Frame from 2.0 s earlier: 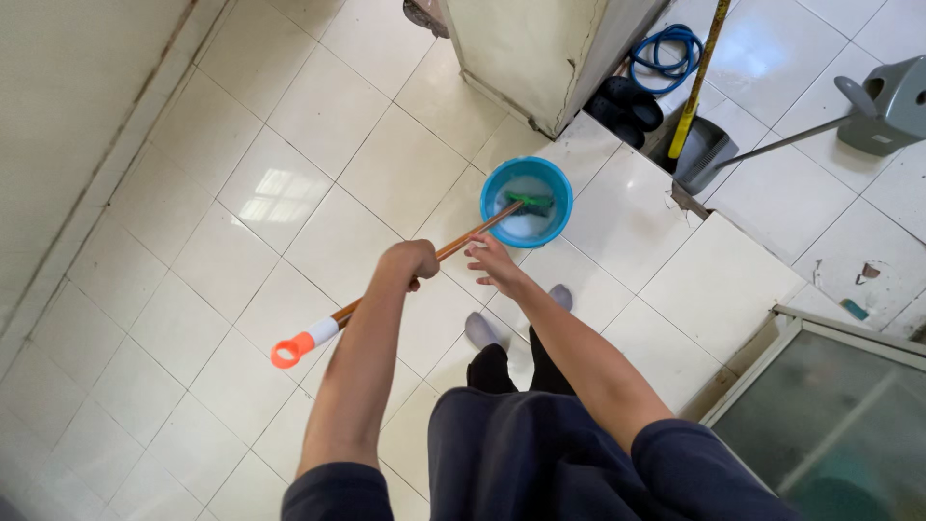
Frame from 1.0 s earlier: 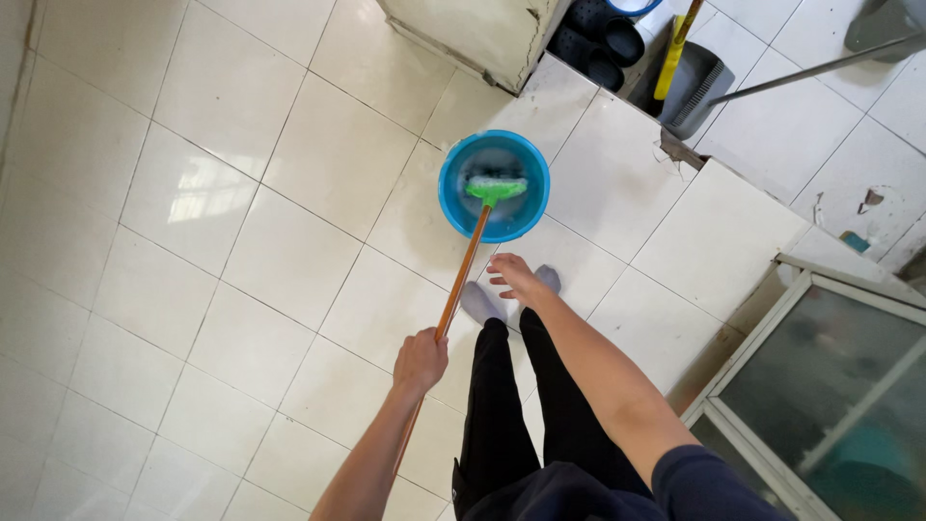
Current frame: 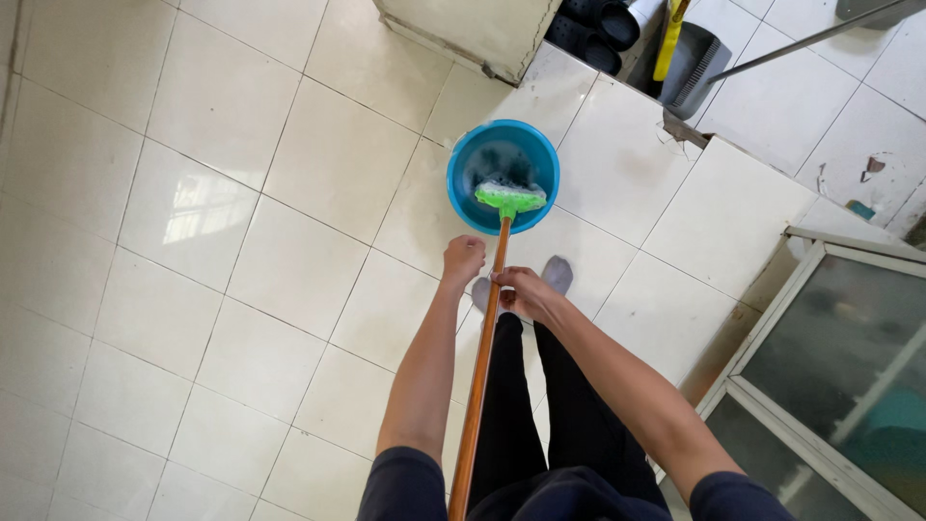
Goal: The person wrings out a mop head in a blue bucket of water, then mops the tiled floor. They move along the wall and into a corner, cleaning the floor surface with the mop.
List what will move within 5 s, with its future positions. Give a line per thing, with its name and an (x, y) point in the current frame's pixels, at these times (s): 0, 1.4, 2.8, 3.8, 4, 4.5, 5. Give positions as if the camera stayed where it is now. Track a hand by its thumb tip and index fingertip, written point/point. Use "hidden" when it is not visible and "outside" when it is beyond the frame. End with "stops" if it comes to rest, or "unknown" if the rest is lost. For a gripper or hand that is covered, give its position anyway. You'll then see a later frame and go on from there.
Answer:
string mop with orange handle and green head: (501, 258) (504, 245) (493, 238) (485, 248) (483, 246) (481, 240) (481, 239)
left hand: (482, 242)/(484, 246) (508, 267)/(507, 265) (523, 181)/(495, 166) (506, 192)/(505, 181) (501, 186)/(497, 171) (493, 176)/(490, 161) (483, 175)/(481, 159)
right hand: (492, 275)/(494, 279) (520, 187)/(512, 179) (522, 160)/(492, 178) (513, 200)/(484, 180) (513, 206)/(486, 190) (487, 217)/(491, 169) (503, 186)/(493, 169)

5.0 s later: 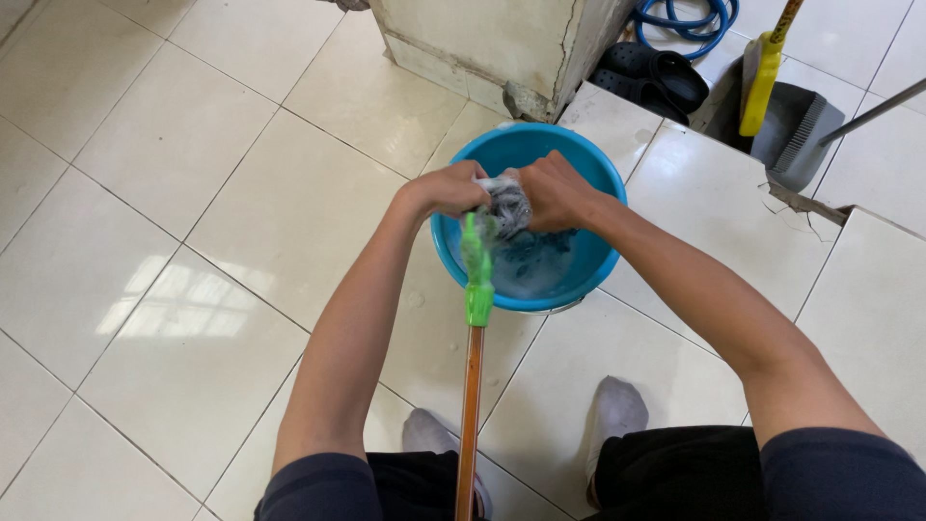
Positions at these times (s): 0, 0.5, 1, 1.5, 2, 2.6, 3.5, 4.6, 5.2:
string mop with orange handle and green head: (477, 316) (482, 338) (463, 316) (461, 302) (465, 300) (473, 303) (464, 305) (471, 307) (479, 304)
left hand: (488, 200)/(487, 183) (524, 214)/(507, 141) (507, 194)/(506, 181) (506, 191)/(506, 188) (497, 209)/(496, 186) (529, 177)/(533, 158) (508, 190)/(505, 169) (513, 196)/(512, 189) (547, 170)/(561, 144)
right hand: (522, 221)/(505, 193) (533, 213)/(536, 189) (517, 243)/(500, 221) (518, 239)/(517, 217) (525, 229)/(522, 195) (545, 214)/(529, 173) (530, 213)/(530, 187) (532, 200)/(529, 185) (552, 205)/(539, 192)

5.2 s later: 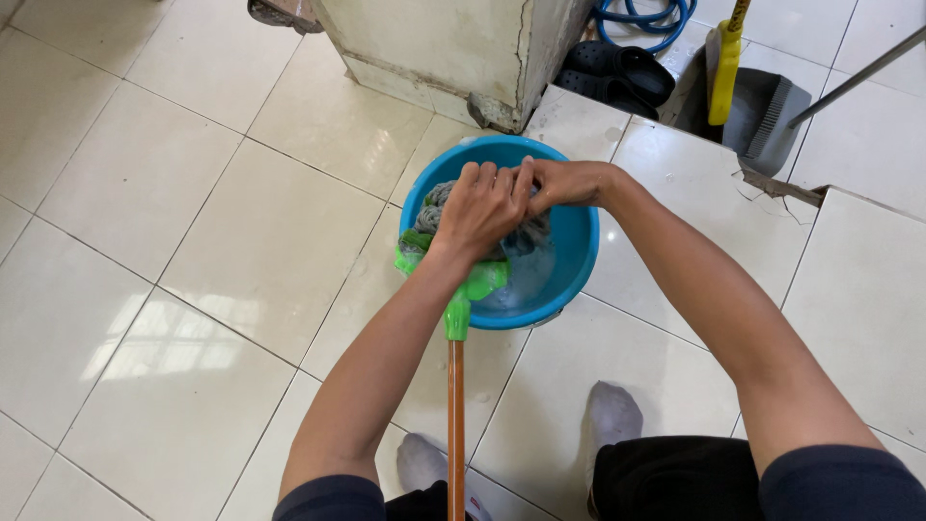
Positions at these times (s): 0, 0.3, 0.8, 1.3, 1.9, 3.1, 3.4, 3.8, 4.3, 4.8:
string mop with orange handle and green head: (457, 327) (457, 327) (465, 328) (469, 328) (469, 332) (484, 344) stops
left hand: (511, 184)/(523, 157) (496, 184)/(495, 180) (491, 201)/(488, 196) (511, 185)/(531, 144) (494, 178)/(493, 182) (489, 185)/(490, 187) (488, 197)/(487, 194) (483, 186)/(484, 178) (484, 177)/(481, 181) (472, 180)/(470, 160)
right hand: (523, 218)/(509, 205) (514, 232)/(496, 188) (510, 201)/(511, 191) (507, 205)/(501, 187) (511, 217)/(515, 201) (507, 219)/(515, 206) (507, 198)/(515, 194) (505, 222)/(493, 191) (499, 202)/(507, 200) (486, 198)/(496, 150)

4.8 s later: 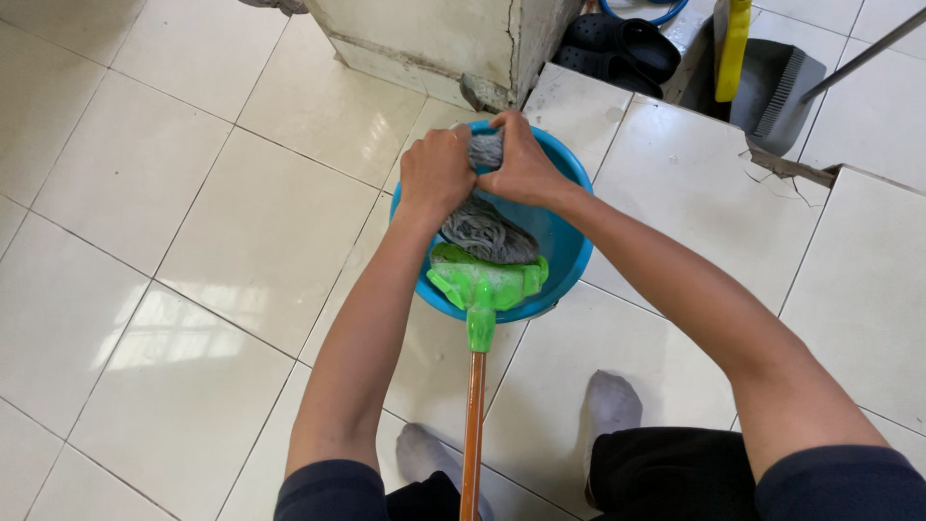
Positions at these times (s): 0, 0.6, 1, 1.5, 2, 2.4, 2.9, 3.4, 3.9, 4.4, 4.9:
string mop with orange handle and green head: (480, 337) (496, 333) (493, 334) (495, 335) (428, 317) (429, 312) (446, 392) (431, 317) (435, 305) (444, 340) (427, 317)
left hand: (463, 167)/(461, 146) (467, 178)/(421, 119) (453, 162)/(463, 170) (527, 228)/(464, 175) (454, 213)/(460, 177) (462, 195)/(464, 181) (445, 199)/(421, 153) (459, 189)/(454, 178) (462, 212)/(458, 199) (475, 190)/(484, 146) (458, 179)/(457, 184)
right hand: (478, 186)/(489, 135) (477, 160)/(467, 158) (477, 141)/(471, 146) (475, 137)/(456, 155) (495, 225)/(458, 146) (477, 245)/(460, 206) (477, 213)/(468, 180) (480, 236)/(469, 197) (477, 203)/(482, 190) (478, 212)/(482, 187) (473, 229)/(478, 202)

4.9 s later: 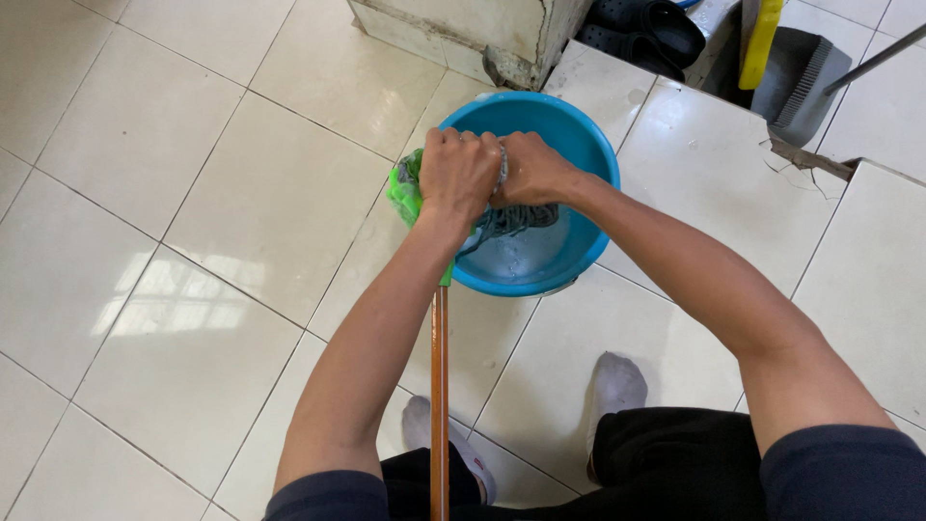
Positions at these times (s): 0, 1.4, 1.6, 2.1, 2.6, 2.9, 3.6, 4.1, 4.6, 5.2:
string mop with orange handle and green head: (441, 292) (442, 300) (446, 301) (443, 294) (446, 295) (446, 313) (449, 292) (450, 308) (447, 337) (452, 290)
left hand: (480, 154)/(478, 159) (490, 150)/(495, 151) (490, 167)/(496, 164) (485, 171)/(489, 136) (508, 148)/(503, 148) (509, 152)/(508, 152) (515, 159)/(526, 115) (524, 139)/(524, 129) (514, 161)/(517, 162) (514, 146)/(519, 123)
right hand: (492, 206)/(498, 179) (500, 195)/(510, 168) (500, 185)/(509, 161) (515, 200)/(508, 175) (513, 207)/(505, 177) (515, 189)/(524, 162) (522, 186)/(511, 158) (523, 198)/(518, 162) (530, 181)/(531, 176) (528, 191)/(518, 161)

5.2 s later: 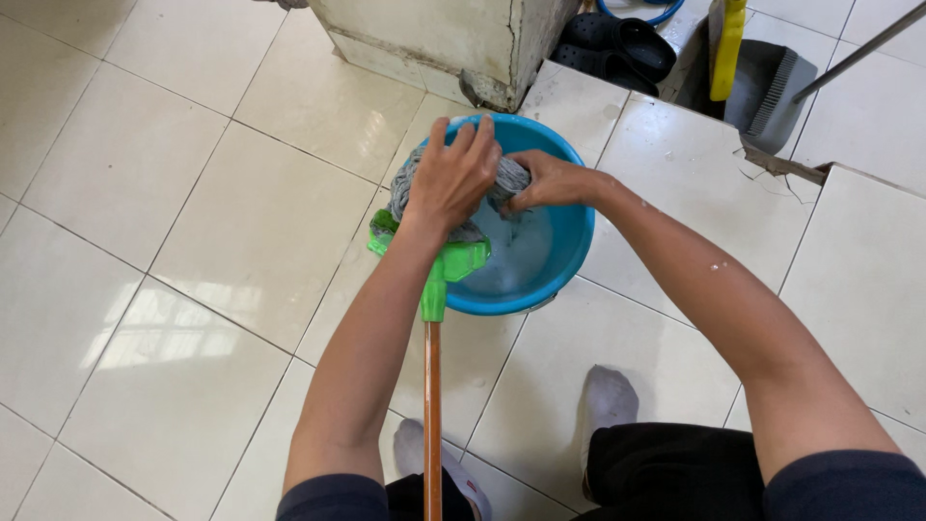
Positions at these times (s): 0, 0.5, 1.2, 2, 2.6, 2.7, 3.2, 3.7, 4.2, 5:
string mop with orange handle and green head: (433, 311) (446, 333) (447, 330) (452, 330) (436, 279) (429, 279) (370, 263) (366, 273) (362, 241) (199, 277)
left hand: (486, 167)/(489, 145) (494, 165)/(495, 171) (478, 193)/(480, 181) (437, 233)/(442, 177) (408, 212)/(390, 203) (403, 218)/(392, 210) (328, 192)/(306, 192) (324, 209)/(312, 211) (361, 244)/(361, 237) (228, 381)/(237, 342)
right hand: (503, 210)/(492, 181) (508, 191)/(514, 185) (497, 183)/(505, 171) (452, 259)/(450, 186) (421, 169)/(417, 101) (410, 168)/(400, 103) (327, 151)/(303, 87) (367, 248)/(335, 230) (353, 198)/(330, 193) (204, 334)/(149, 317)

